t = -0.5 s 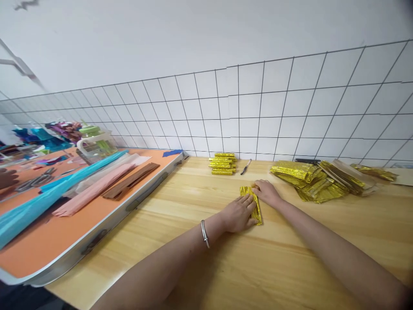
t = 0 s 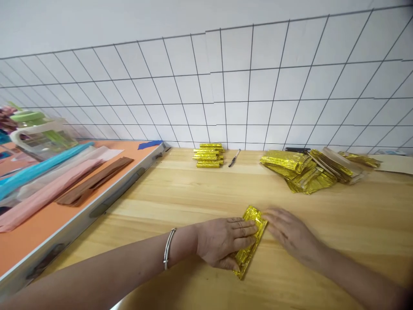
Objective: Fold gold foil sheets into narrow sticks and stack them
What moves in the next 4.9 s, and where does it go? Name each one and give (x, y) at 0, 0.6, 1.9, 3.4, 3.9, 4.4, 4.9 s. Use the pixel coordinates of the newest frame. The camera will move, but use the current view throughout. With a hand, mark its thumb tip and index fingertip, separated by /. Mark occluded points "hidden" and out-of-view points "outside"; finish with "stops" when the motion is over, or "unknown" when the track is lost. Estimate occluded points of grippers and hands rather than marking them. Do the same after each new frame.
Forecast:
gold foil sheet: (249, 240) (245, 238) (242, 245) (244, 235) stops
left hand: (240, 273)/(259, 241) (238, 295)/(253, 250) outside/(245, 287) outside/(255, 275) outside/(254, 266) (237, 290)/(248, 251) outside/(234, 261)
right hand: (271, 230)/(260, 217) (262, 256)/(249, 220) unknown

